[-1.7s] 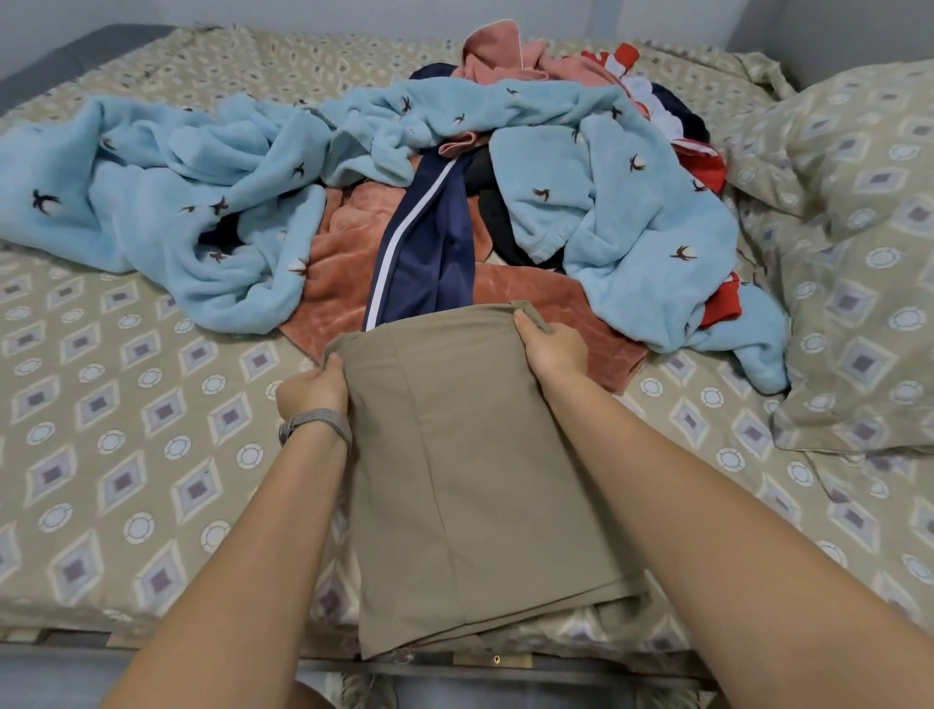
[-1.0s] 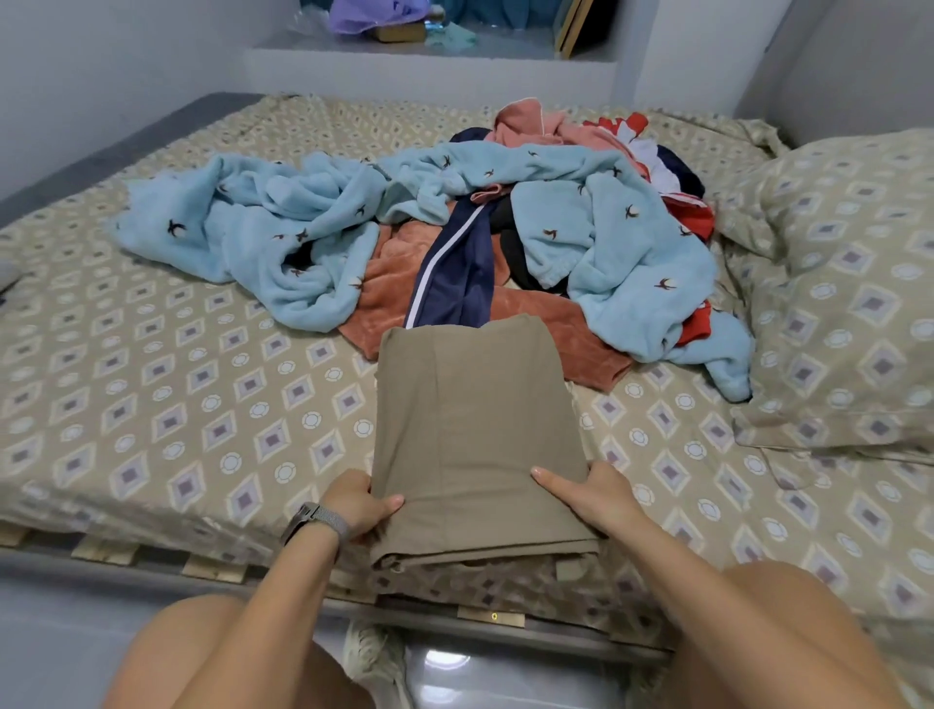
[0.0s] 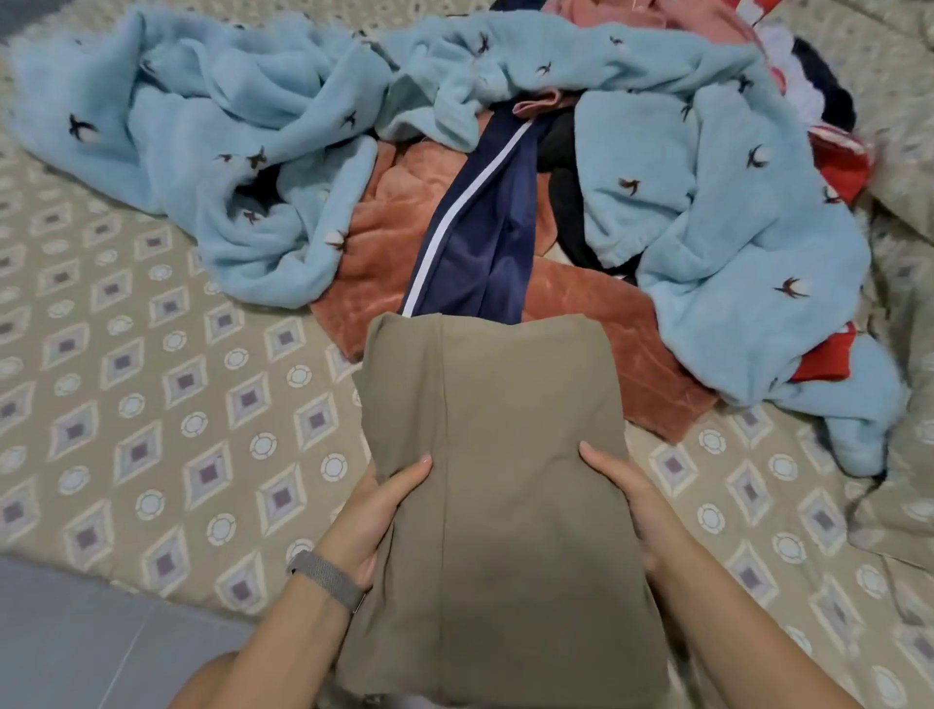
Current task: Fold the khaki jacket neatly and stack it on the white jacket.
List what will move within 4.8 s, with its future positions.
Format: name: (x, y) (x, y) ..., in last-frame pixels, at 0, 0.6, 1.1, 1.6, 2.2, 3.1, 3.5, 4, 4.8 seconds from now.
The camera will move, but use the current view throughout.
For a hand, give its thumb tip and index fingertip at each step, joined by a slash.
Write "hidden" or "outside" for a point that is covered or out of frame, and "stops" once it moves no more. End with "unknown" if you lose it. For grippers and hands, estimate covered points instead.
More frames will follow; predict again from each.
khaki jacket: (499, 504) (309, 424) outside outside outside outside outside outside outside
left hand: (443, 463)/(437, 441) outside unknown
right hand: (567, 452)/(552, 432) (57, 16)/(131, 93) unknown

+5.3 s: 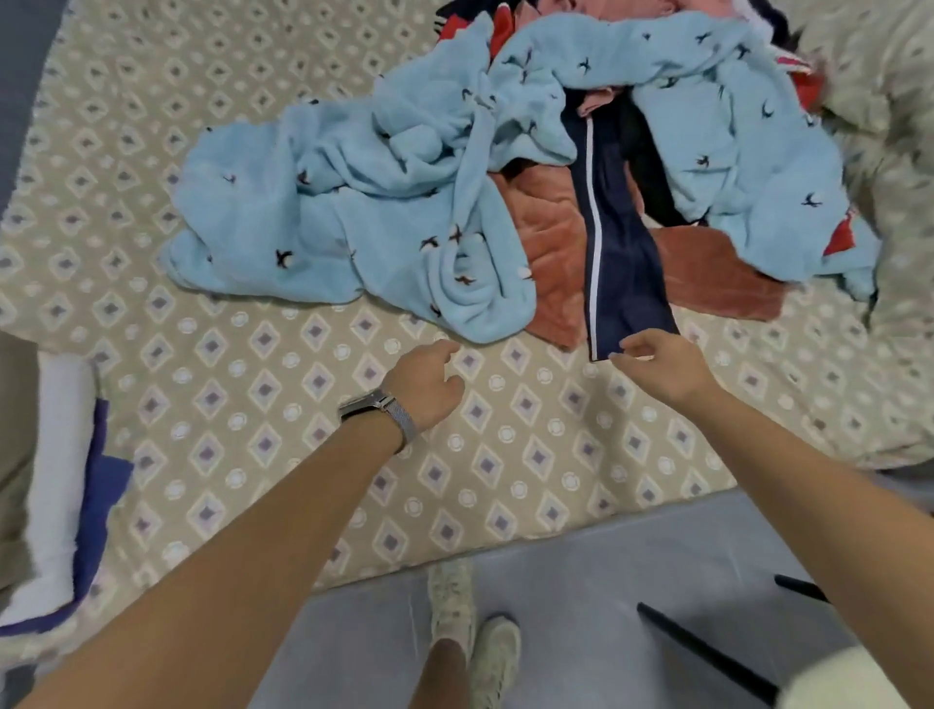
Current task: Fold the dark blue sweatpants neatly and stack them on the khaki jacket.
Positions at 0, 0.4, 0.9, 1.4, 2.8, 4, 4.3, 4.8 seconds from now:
dark blue sweatpants with white stripes: (619, 241) (619, 241) (615, 245) (727, 215) (697, 271) outside outside (931, 387)
left hand: (456, 373)/(455, 338) (489, 334)/(489, 314) (570, 287)/(569, 277) (697, 190)/(709, 173) (694, 243)/(677, 255) outside/(923, 383) outside (900, 307)/(818, 332)
right hand: (611, 354)/(624, 344) (599, 302)/(624, 293) (604, 228)/(610, 228) (768, 267)/(768, 272) (764, 229)/(742, 187) outside outside outside

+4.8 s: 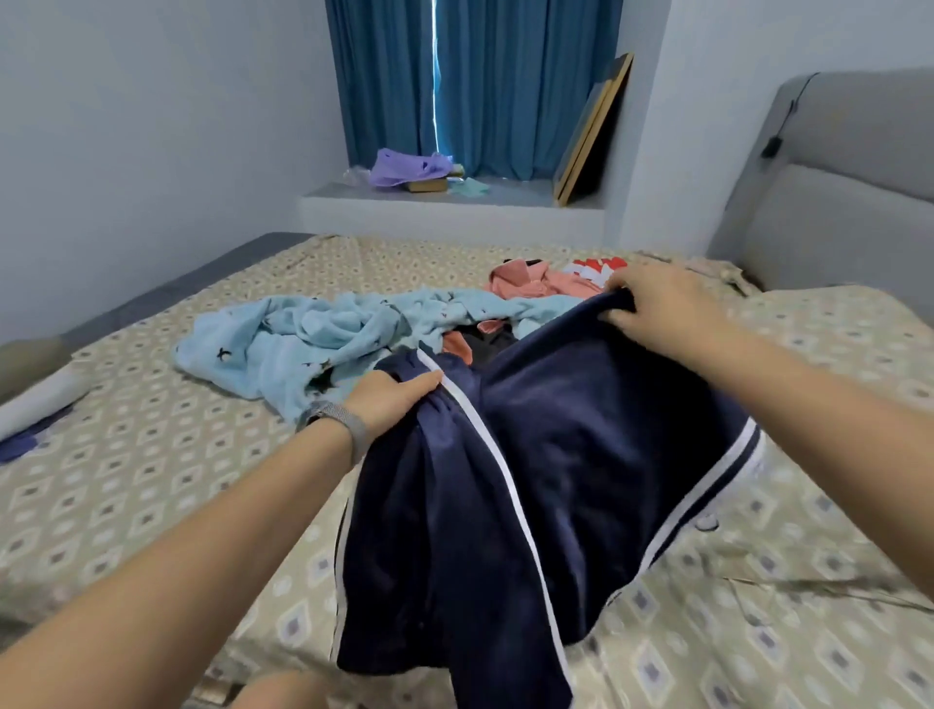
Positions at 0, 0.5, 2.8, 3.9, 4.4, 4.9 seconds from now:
dark blue sweatpants with white stripes: (525, 490) (513, 525) (389, 415) (499, 493) (558, 544) (562, 536)
left hand: (450, 380)/(427, 409) (478, 571)/(483, 522) (374, 446)/(398, 433) (455, 570)/(467, 533) (425, 595)/(449, 553) (391, 539)/(391, 533)
right hand: (605, 316)/(606, 300) (545, 594)/(537, 520) (375, 310)/(350, 328) (634, 527)/(637, 550) (773, 661)/(792, 694) (561, 605)/(576, 551)

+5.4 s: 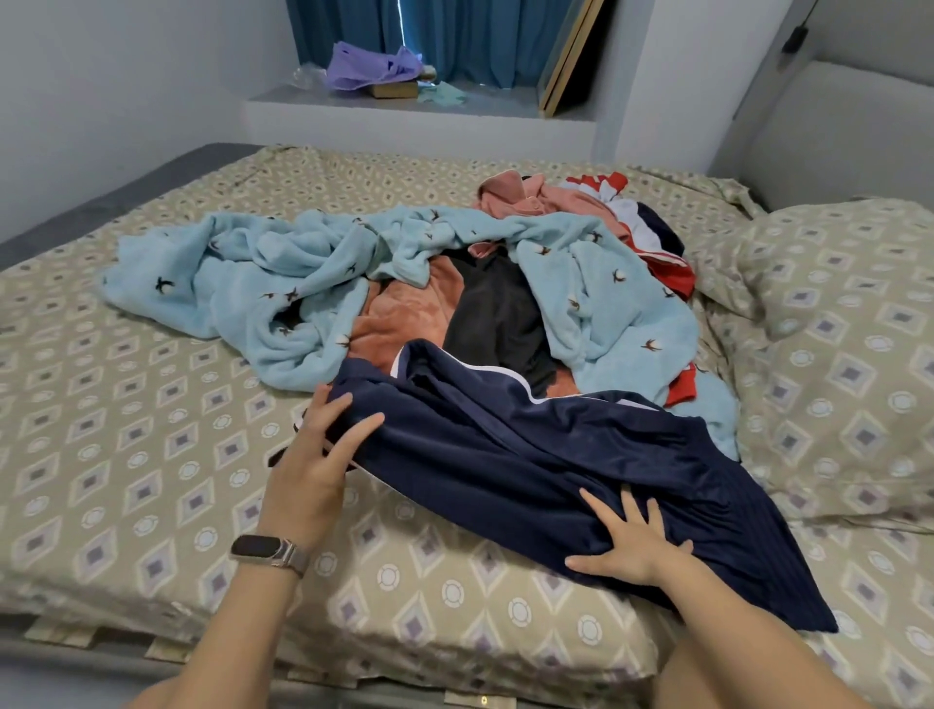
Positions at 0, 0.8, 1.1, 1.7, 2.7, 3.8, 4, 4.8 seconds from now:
dark blue sweatpants with white stripes: (547, 475) (546, 475) (524, 487) (503, 487) (447, 477) (401, 482) (373, 482) (332, 481)
left hand: (355, 462)/(365, 403) (315, 485)/(319, 474) (191, 455)/(214, 451) (314, 456)/(334, 494) (169, 479)/(151, 470) (137, 498)/(96, 491) (115, 476)/(116, 491) (34, 488)/(60, 472)
right hand: (563, 561)/(581, 487) (434, 505)/(448, 465) (424, 556)/(452, 471) (338, 489)/(335, 474) (348, 424)/(309, 422) (294, 385)/(292, 387) (232, 318)/(246, 333) (160, 382)/(172, 391)

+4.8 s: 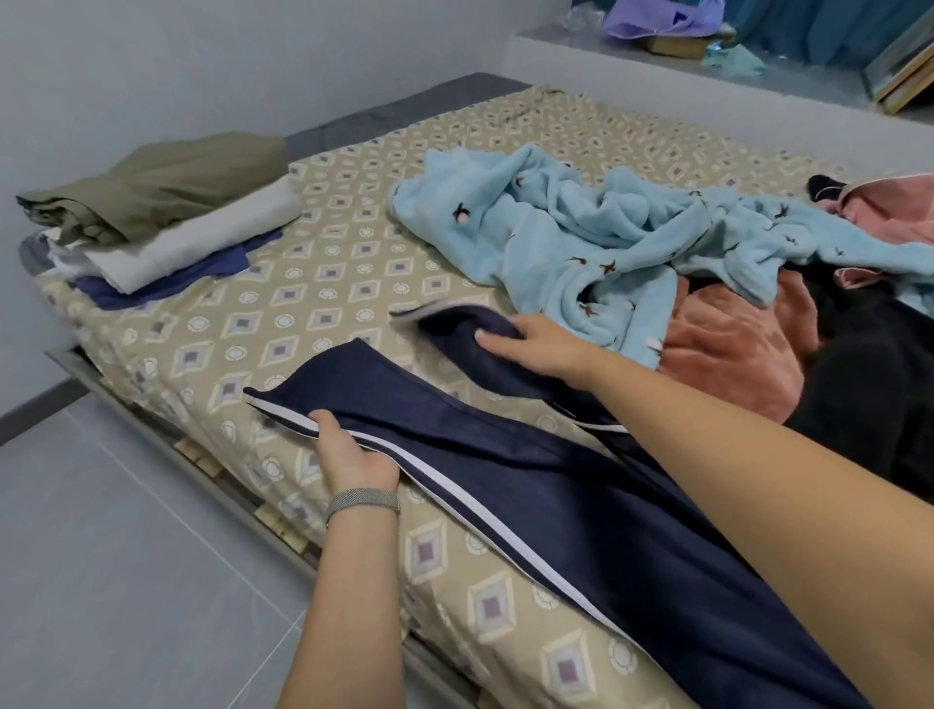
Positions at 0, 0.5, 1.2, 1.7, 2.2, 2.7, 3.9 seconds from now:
dark blue sweatpants with white stripes: (642, 541) (701, 573) (872, 668) (844, 644) (858, 672) (826, 655) (827, 670)
left hand: (327, 399)/(345, 388) (383, 412)/(353, 409) (396, 489)/(394, 460) (383, 477)/(367, 462) (755, 706)/(702, 582) outside (708, 495)/(716, 459)
right hand: (476, 334)/(481, 347) (498, 435)/(512, 413) (662, 628)/(641, 577) outside/(747, 654) outside/(829, 660) outside outside

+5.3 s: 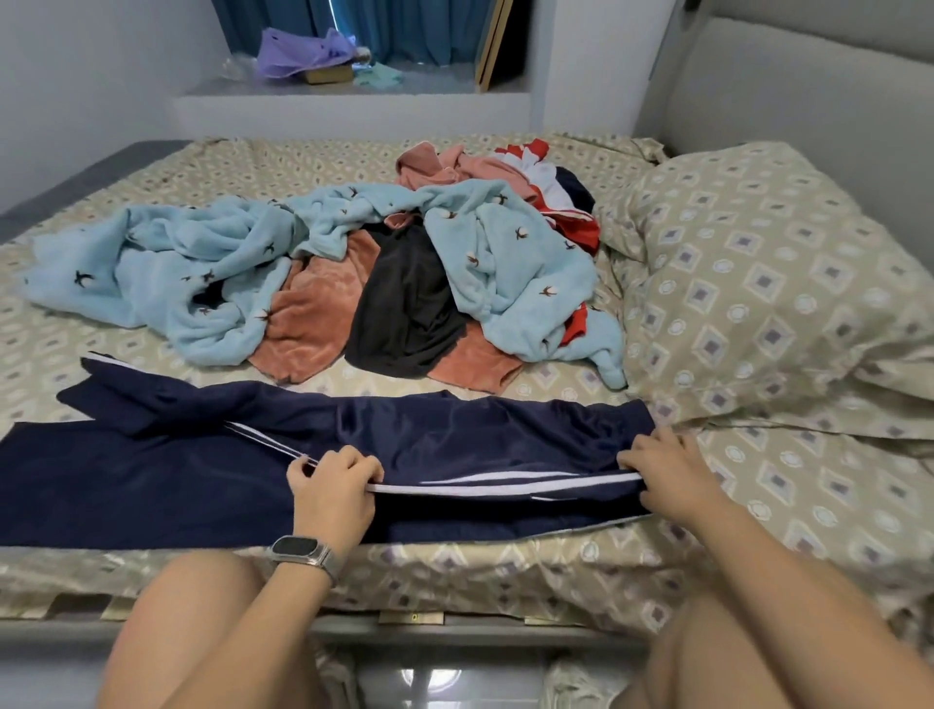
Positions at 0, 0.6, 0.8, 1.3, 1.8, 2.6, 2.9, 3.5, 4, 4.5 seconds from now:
dark blue sweatpants with white stripes: (365, 460) (357, 466) (355, 467) (360, 474) (323, 469) (300, 459) (298, 460) (275, 464) (245, 464) (207, 492)
left hand: (349, 510)/(370, 494) (419, 533)/(415, 520) (427, 533)/(428, 519) (267, 469)/(255, 450) (235, 436)/(237, 416) (94, 449)/(38, 390) (15, 454)/outside outside outside outside
right hand: (645, 480)/(625, 469) (580, 516)/(532, 492) (518, 528)/(520, 494) (356, 526)/(359, 492) (309, 487)/(311, 438) (308, 495)/(290, 446) (307, 496)/(290, 447) (212, 484)/(203, 476) (146, 510)/(144, 492) outside/(22, 459)

